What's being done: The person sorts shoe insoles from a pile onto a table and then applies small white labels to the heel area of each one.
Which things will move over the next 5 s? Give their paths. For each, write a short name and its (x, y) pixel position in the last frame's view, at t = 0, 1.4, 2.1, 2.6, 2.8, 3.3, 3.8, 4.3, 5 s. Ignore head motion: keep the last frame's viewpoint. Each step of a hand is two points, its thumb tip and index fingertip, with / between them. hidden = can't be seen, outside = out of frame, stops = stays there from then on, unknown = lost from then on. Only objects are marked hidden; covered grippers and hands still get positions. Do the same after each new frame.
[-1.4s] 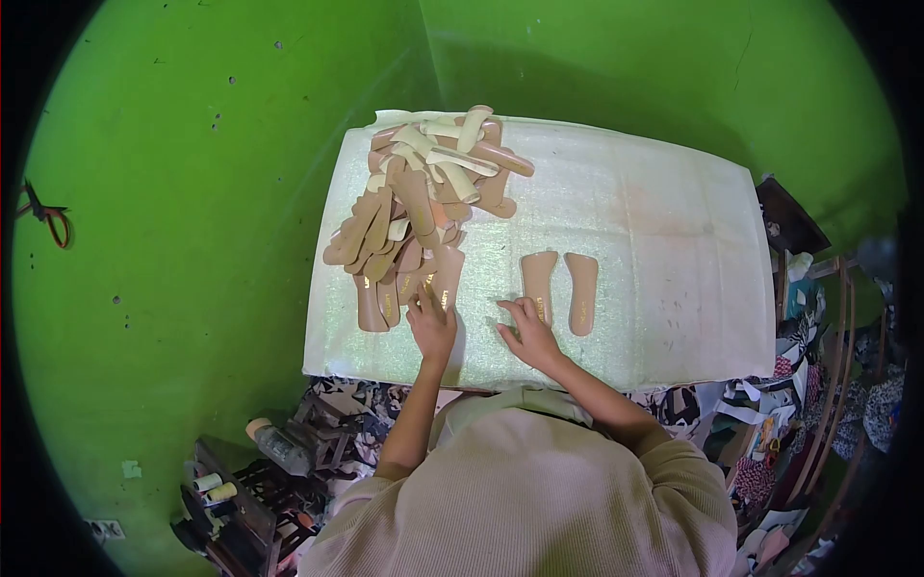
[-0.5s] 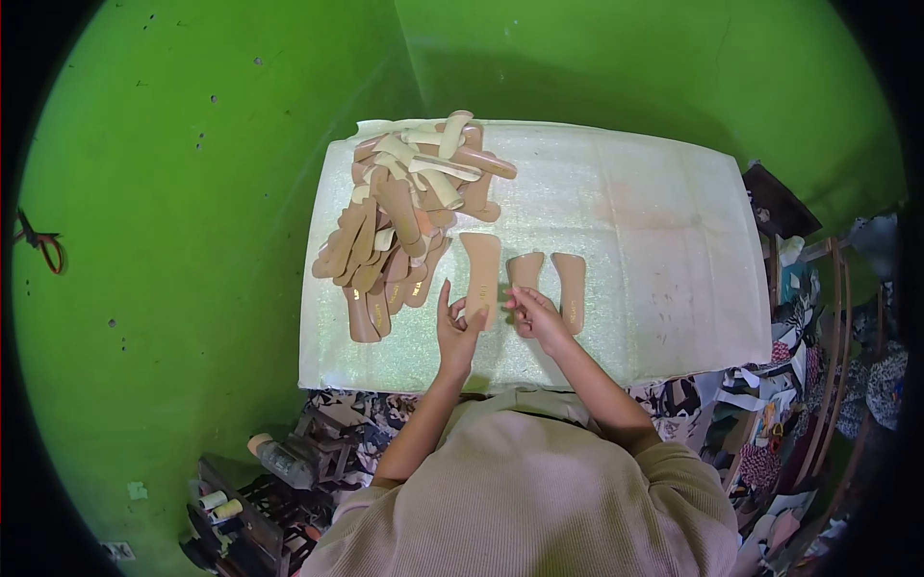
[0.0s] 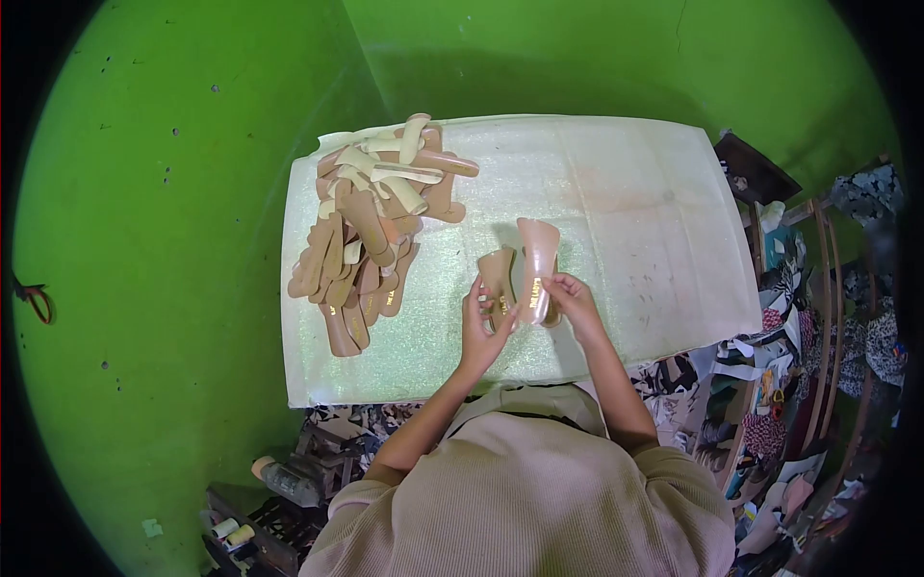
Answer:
tan insole with gold lettering: (365, 224) (365, 224) (365, 224) (365, 224) (365, 224) (365, 224) (365, 224) (370, 232) (392, 285)
left hand: (514, 314)/(480, 277) (526, 318)/(521, 299) (537, 325)/(543, 306) (536, 324)/(541, 308) (536, 325)/(543, 306) (487, 321)/(481, 293) (379, 272)/(375, 275) (374, 264)/(372, 268) (402, 315)/(405, 317)
right hand: (544, 281)/(542, 284) (553, 291)/(558, 293) (553, 293)/(562, 289) (554, 295)/(564, 286) (554, 293)/(567, 278) (493, 284)/(499, 269) (436, 289)/(439, 276) (435, 294)/(436, 285) (404, 284)/(406, 284)

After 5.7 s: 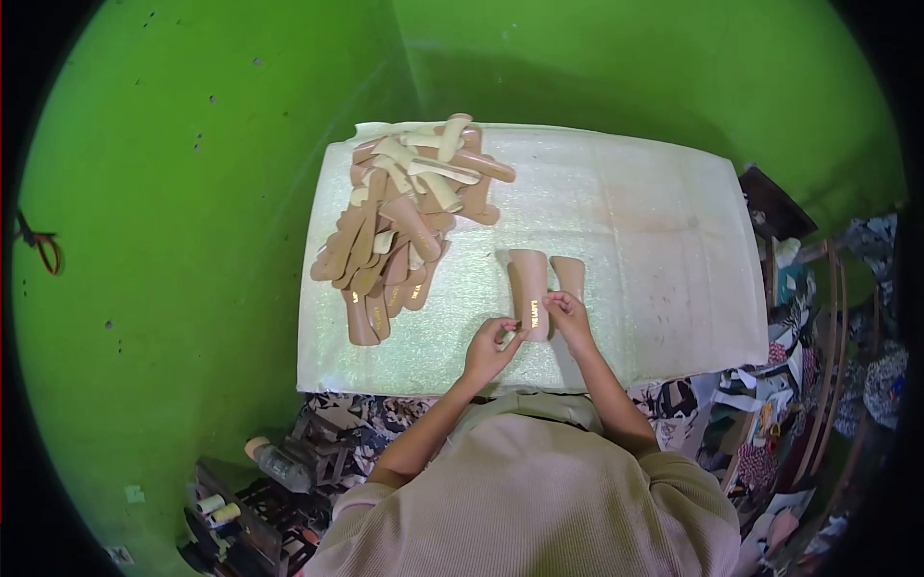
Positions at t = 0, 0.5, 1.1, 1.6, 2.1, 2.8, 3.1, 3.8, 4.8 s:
tan insole with gold lettering: (531, 293) (572, 295) (570, 295) (571, 295) (572, 294) (573, 294) (573, 284) (570, 292) (570, 292)
left hand: (523, 334)/(516, 324) (557, 351)/(551, 301) (559, 355)/(559, 297) (561, 352)/(568, 297) (561, 349)/(571, 304) (563, 344)/(571, 303) (527, 307)/(532, 297) (427, 276)/(422, 277) (433, 279)/(434, 280)
right hand: (544, 300)/(543, 298) (584, 300)/(584, 298) (584, 302)/(583, 298) (580, 301)/(580, 299) (582, 302)/(586, 300) (585, 302)/(591, 296) (573, 291)/(579, 284) (459, 272)/(463, 266) (480, 280)/(478, 279)

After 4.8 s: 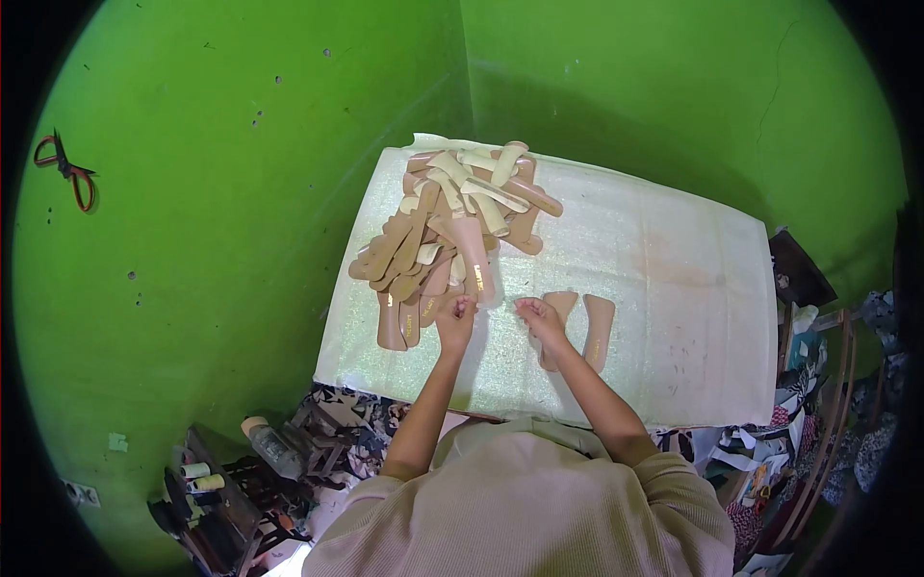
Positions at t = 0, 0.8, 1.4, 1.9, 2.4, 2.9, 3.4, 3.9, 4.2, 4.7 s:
tan insole with gold lettering: (472, 257) (591, 298) (601, 332) (602, 332) (598, 333) (604, 332) (604, 332) (605, 332) (605, 323) (603, 321)
left hand: (472, 297)/(472, 299) (561, 347)/(556, 330) (592, 373)/(587, 321) (595, 378)/(595, 331) (593, 384)/(598, 343) (593, 384)/(597, 346) (594, 385)/(596, 346) (594, 382)/(598, 345) (576, 351)/(582, 325) (508, 311)/(505, 304)
right hand: (517, 306)/(515, 305) (598, 316)/(595, 315) (611, 347)/(611, 347) (603, 347)/(607, 346) (604, 350)/(607, 349) (604, 349)/(610, 349) (605, 350)/(611, 349) (606, 349)/(616, 349) (605, 333)/(615, 331) (540, 295)/(544, 289)

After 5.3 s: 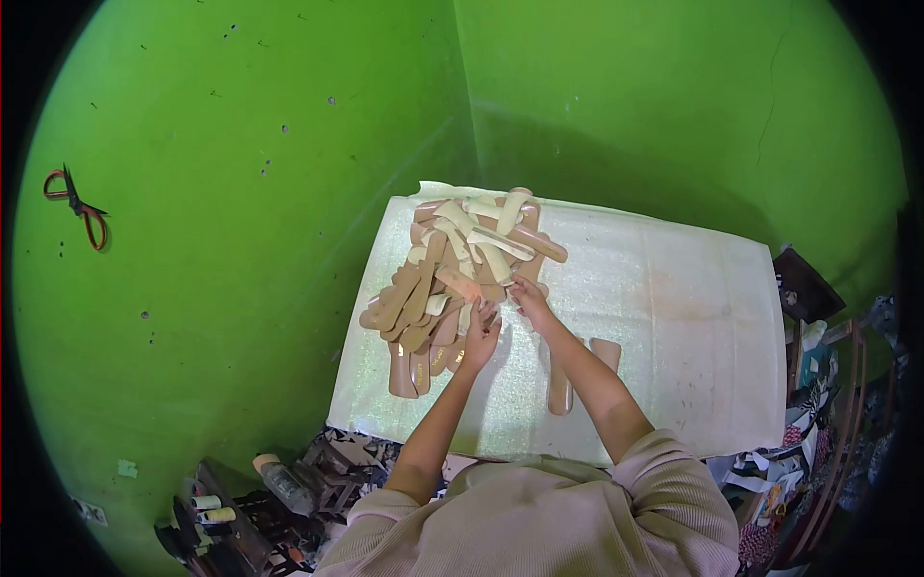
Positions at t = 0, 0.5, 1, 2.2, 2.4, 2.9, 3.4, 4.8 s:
tan insole with cream backing: (495, 263) (495, 262) (516, 311) (561, 368) stops
left hand: (497, 322)/(476, 296) (491, 311)/(485, 300) (510, 314)/(493, 314) (558, 377)/(552, 368) (558, 379)/(551, 366) stops
right hand: (507, 291)/(510, 277) (516, 285)/(508, 280) (532, 369)/(528, 352) (572, 400)/(578, 401) (569, 402)/(575, 403) stops

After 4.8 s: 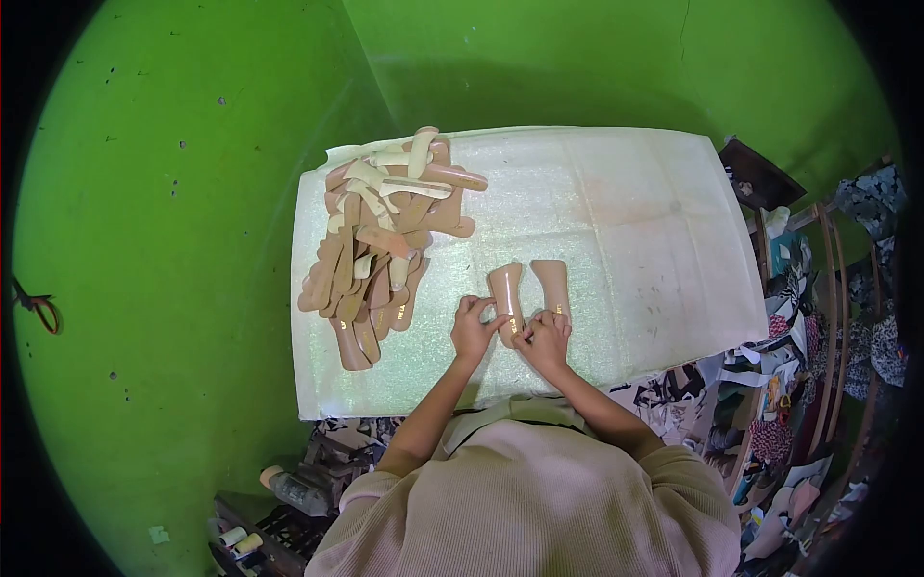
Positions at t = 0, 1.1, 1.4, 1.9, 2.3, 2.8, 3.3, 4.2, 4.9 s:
tan insole with gold lettering: hidden (401, 295) (401, 295) (400, 293) (392, 298) (379, 315) (397, 335) (511, 304) (506, 307)
left hand: (507, 319)/(494, 304) (444, 313)/(432, 296) (405, 315)/(388, 300) (405, 312)/(393, 295) (394, 317)/(383, 299) (412, 354)/(406, 335) (417, 381)/(416, 364) (507, 362)/(484, 305) (505, 368)/(503, 311)
right hand: (519, 339)/(529, 339) (481, 323)/(475, 300) (453, 324)/(444, 304) (463, 327)/(455, 306) (460, 322)/(452, 305) (439, 300)/(429, 293) (417, 328)/(410, 327) (525, 295)/(532, 284) (518, 298)/(528, 292)

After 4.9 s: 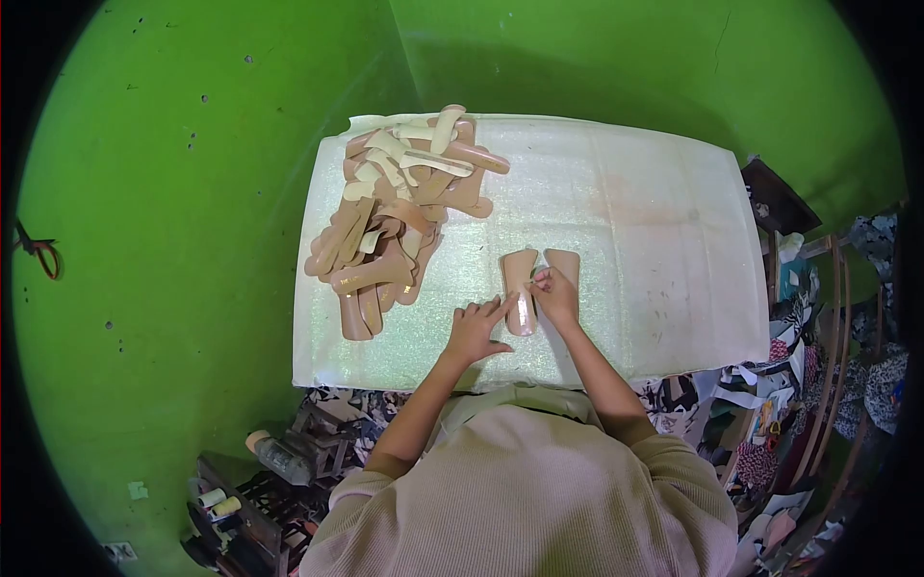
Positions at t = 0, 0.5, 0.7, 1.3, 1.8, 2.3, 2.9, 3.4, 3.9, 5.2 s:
tan insole with gold lettering: (518, 290) (519, 292) (518, 291) (514, 288) (498, 293) (498, 293) (498, 293) (498, 293) (498, 293) hidden
tan insole with gold lettering: (371, 274) (371, 274) (371, 274) (371, 274) (371, 274) (369, 273) (377, 275) (401, 279) (469, 283) (519, 291)
left hand: (508, 354)/(513, 296) (508, 351)/(516, 303) (509, 350)/(516, 303) (505, 342)/(508, 300) (406, 293)/(403, 278) (370, 289)/(366, 262) (369, 281)/(369, 268) (400, 298)/(385, 277) (469, 307)/(451, 283) (513, 353)/(499, 296)
right hand: (529, 285)/(539, 280) (528, 285)/(536, 281) (525, 285)/(533, 281) (521, 290)/(522, 280) (470, 316)/(466, 308) (462, 326)/(457, 319) (463, 330)/(459, 322) (464, 326)/(464, 321) (477, 295)/(480, 292) (529, 284)/(545, 261)

